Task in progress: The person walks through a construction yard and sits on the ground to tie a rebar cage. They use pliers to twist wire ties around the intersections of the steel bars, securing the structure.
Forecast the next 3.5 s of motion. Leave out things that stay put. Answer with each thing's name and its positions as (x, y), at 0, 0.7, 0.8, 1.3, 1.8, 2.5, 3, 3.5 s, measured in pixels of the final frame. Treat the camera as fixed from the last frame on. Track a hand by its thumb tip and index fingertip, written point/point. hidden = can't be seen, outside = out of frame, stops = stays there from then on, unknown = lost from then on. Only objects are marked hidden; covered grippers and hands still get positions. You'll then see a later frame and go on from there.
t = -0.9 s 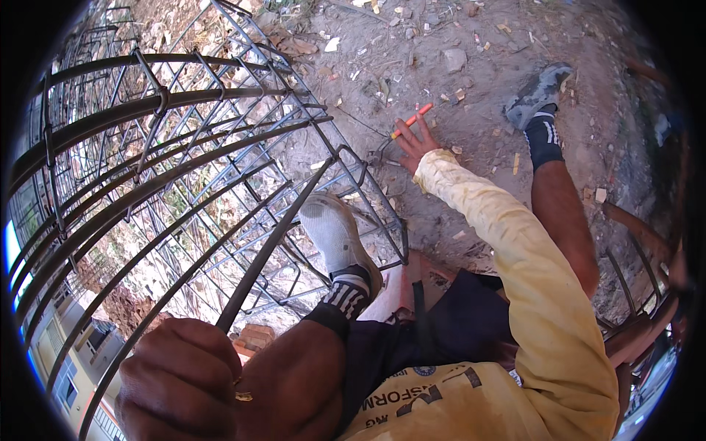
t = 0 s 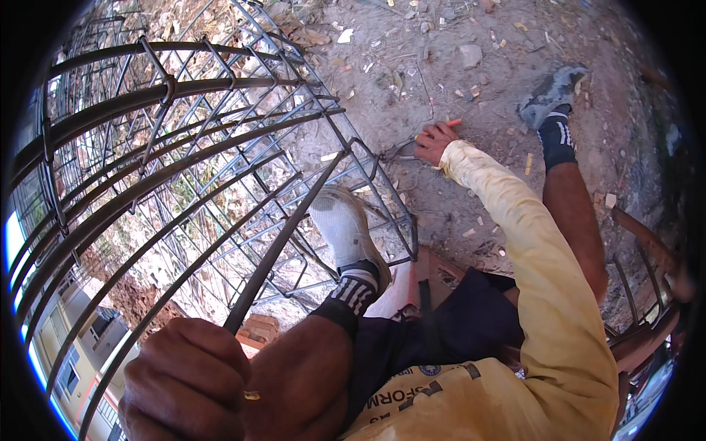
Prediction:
orange-handled pliers: (421, 141) (415, 138) (417, 140) (419, 158) (422, 152) (427, 163) (427, 160) (416, 138)
right hand: (429, 157)/(423, 152) (432, 161)/(419, 155) (431, 161)/(419, 155) (430, 166)/(426, 152) (435, 162)/(434, 145) (434, 178)/(448, 175) (439, 176)/(438, 158) (443, 137)/(427, 122)

